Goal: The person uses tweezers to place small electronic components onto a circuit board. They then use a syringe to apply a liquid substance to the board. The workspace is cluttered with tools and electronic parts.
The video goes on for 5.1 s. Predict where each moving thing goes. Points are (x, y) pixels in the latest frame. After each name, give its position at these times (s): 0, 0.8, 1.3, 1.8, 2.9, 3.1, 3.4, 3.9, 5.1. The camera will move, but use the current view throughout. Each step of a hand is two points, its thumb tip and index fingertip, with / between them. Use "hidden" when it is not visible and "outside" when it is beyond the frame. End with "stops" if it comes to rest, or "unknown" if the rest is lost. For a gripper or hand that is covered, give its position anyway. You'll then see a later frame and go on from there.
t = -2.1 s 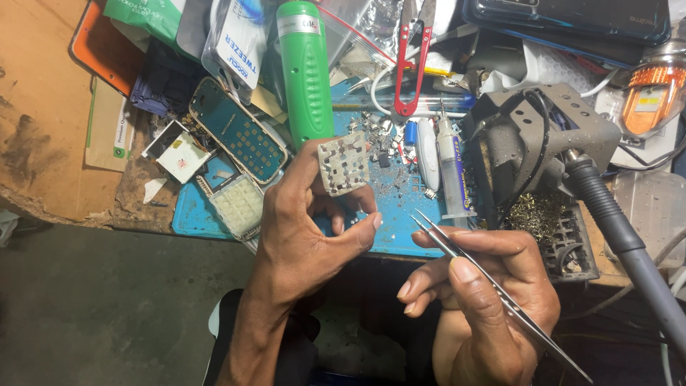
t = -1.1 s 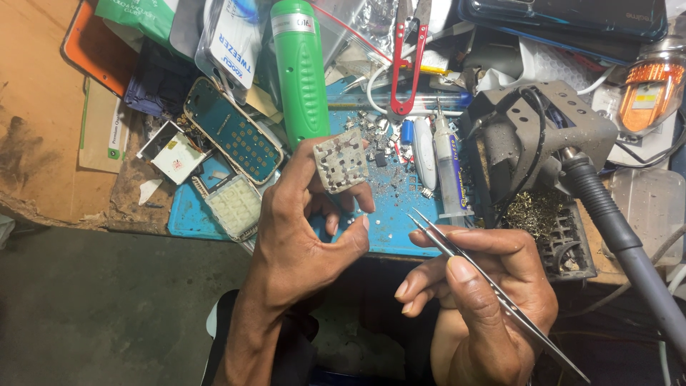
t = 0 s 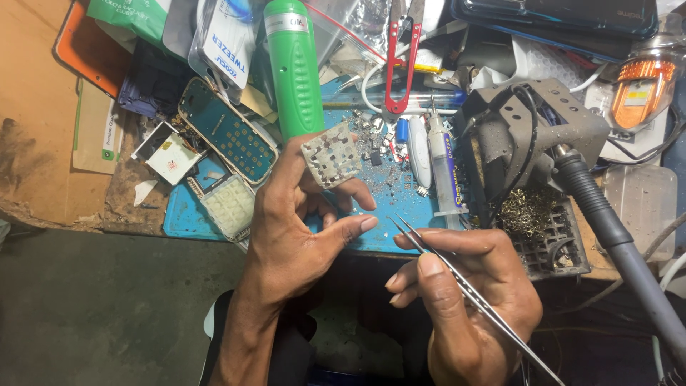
metal tweezers: (478, 300) (452, 293) stops
translucent perforated keypad membrane: (332, 155) (320, 153) stops
left hand: (376, 217)/(339, 131) (372, 203)/(335, 139) stops
right hand: (431, 257)/(433, 239) (406, 251)/(411, 239) (409, 249)/(415, 239) (410, 250)/(414, 238) (407, 250)/(411, 241) (409, 253)/(415, 241) (408, 251)/(415, 241) stops

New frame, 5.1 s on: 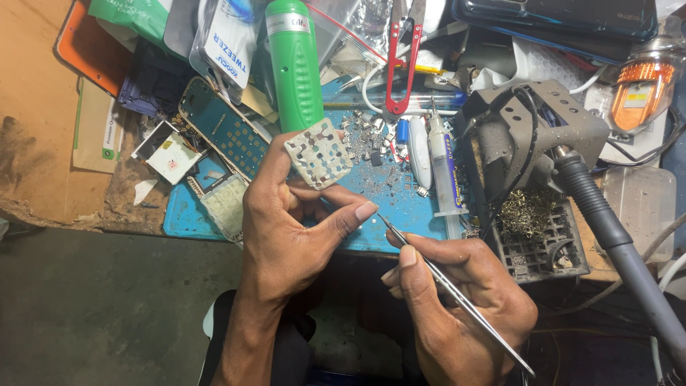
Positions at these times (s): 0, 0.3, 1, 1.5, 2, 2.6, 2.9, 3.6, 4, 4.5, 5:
metal tweezers: (457, 294) (448, 300) (442, 299) (447, 294) (453, 296) (458, 299) (455, 301) (468, 307) (470, 304) (468, 307) (490, 305)
translucent perforated keypad membrane: (318, 153) (316, 150) (320, 154) (325, 157) (323, 158) (321, 158) (343, 167) (352, 172) (349, 170) (354, 172) (349, 165)
left hand: (372, 204)/(335, 137) (367, 196)/(332, 137) (313, 167)/(340, 153) (306, 167)/(345, 164) (326, 177)/(342, 162) (327, 178)/(341, 166) (367, 219)/(360, 165) (380, 227)/(365, 161) (376, 223)/(363, 164) (380, 224)/(366, 155) (373, 218)/(360, 152)
right hand: (409, 252)/(411, 245) (399, 255)/(404, 240) (399, 253)/(407, 231) (404, 256)/(408, 232) (398, 262)/(403, 239) (403, 267)/(405, 259) (403, 267)/(408, 251) (414, 265)/(420, 250) (417, 263)/(423, 252) (414, 266)/(421, 251) (456, 255)/(438, 227)

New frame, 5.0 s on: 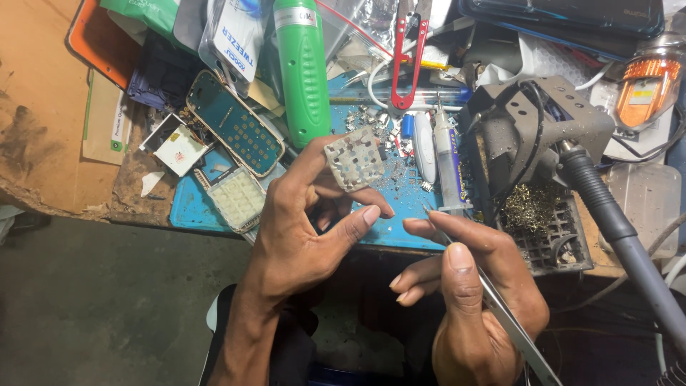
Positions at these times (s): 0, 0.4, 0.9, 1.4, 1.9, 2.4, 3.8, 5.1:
metal tweezers: (494, 298) (496, 298) (498, 296) (499, 296) (498, 296) (499, 296) (468, 293) (412, 286)
translucent perforated keypad membrane: (355, 159) (345, 150) (346, 149) (343, 143) (343, 143) (342, 142) (331, 143) (325, 143)
left hand: (378, 212)/(366, 146) (378, 212)/(346, 124) (379, 212)/(345, 124) (374, 210)/(335, 117) (379, 215)/(341, 114) (360, 214)/(335, 119) (307, 145)/(335, 131) (297, 155)/(328, 126)
right hand: (461, 248)/(443, 221) (468, 249)/(449, 219) (470, 250)/(452, 220) (470, 252)/(452, 219) (469, 252)/(453, 219) (469, 252)/(452, 219) (423, 254)/(418, 239) (369, 252)/(374, 237)

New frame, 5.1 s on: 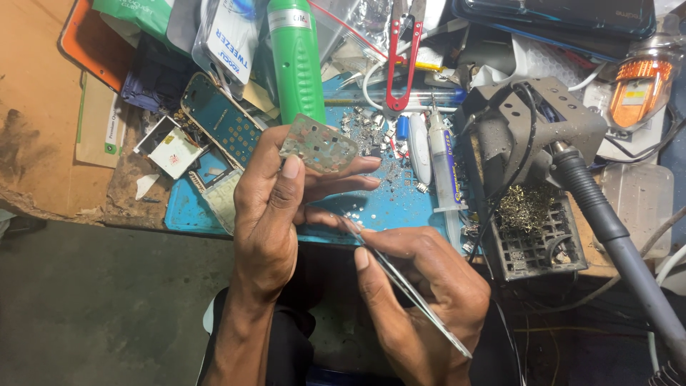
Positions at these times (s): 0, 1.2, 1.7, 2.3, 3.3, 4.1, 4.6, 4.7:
metal tweezers: (406, 287) (446, 279) (441, 264) (440, 256) (449, 257) (450, 254) (455, 259) (454, 260)
translucent perforated keypad membrane: (318, 146) (331, 149) (352, 166) (360, 172) (354, 195) stops
left hand: (290, 159)/(321, 129) (323, 162)/(330, 140) (349, 183)/(341, 126) (340, 172)/(352, 140) (355, 184)/(359, 180) stops
right hand: (363, 254)/(368, 239) (402, 245)/(409, 228) (398, 238)/(408, 215) (403, 231)/(410, 209) (413, 232)/(417, 215) (416, 232)/(417, 214) (420, 234)/(423, 220) (418, 235)/(422, 219)

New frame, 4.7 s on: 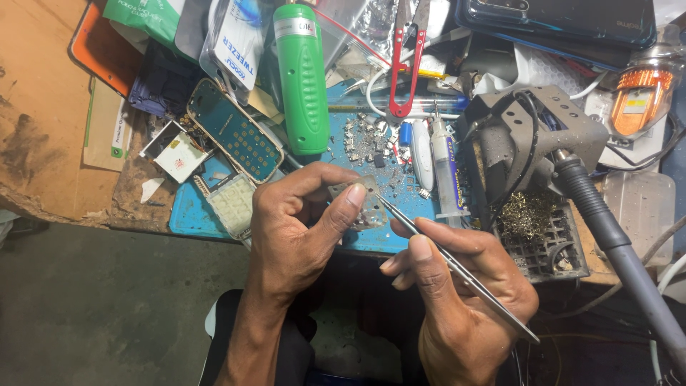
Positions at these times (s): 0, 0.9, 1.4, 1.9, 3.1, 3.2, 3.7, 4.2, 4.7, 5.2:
metal tweezers: (458, 267) (467, 269) (443, 289) (445, 288) (462, 291) (462, 291) (465, 292) (460, 289) (458, 288) (464, 296)
translucent perforated keypad membrane: (358, 202) (357, 193) (339, 184) (348, 190) (348, 190) (347, 190) (344, 191) (345, 192) (339, 190) (334, 182)
left hand: (360, 191)/(364, 188) (354, 183)/(358, 180) (335, 176)/(341, 172) (345, 174)/(354, 175) (343, 177)/(355, 175) (343, 178)/(355, 177) (339, 179)/(351, 179) (335, 174)/(350, 183) (329, 172)/(346, 178) (322, 166)/(339, 176)
right hand: (422, 242)/(425, 225) (430, 243)/(431, 230) (402, 258)/(408, 236) (403, 258)/(408, 237) (412, 256)/(425, 239) (413, 256)/(425, 239) (420, 259)/(424, 232) (416, 259)/(411, 237) (419, 257)/(413, 239) (419, 256)/(426, 234)

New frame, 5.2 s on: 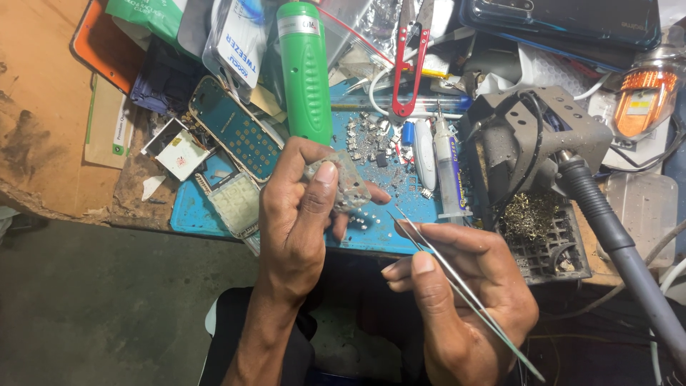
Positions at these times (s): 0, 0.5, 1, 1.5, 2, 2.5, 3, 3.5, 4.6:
metal tweezers: (467, 295) (453, 292) (458, 295) (455, 302) (466, 294) (459, 281) (457, 277) (459, 273) (461, 279)
translucent perforated keypad membrane: (339, 180) (345, 187) (342, 186) (336, 185) (363, 184) (372, 187) (377, 196) (380, 194) (382, 201)
left hand: (327, 164)/(344, 175) (337, 169)/(350, 177) (332, 169)/(346, 177) (328, 167)/(341, 175) (349, 177)/(360, 175) (357, 183)/(358, 142) (368, 194)/(367, 166) (371, 199)/(361, 162) (373, 198)/(357, 161)
right hand: (423, 255)/(430, 233) (409, 251)/(417, 234) (411, 254)/(415, 237) (405, 253)/(415, 237) (420, 255)/(429, 232) (421, 254)/(426, 235) stops

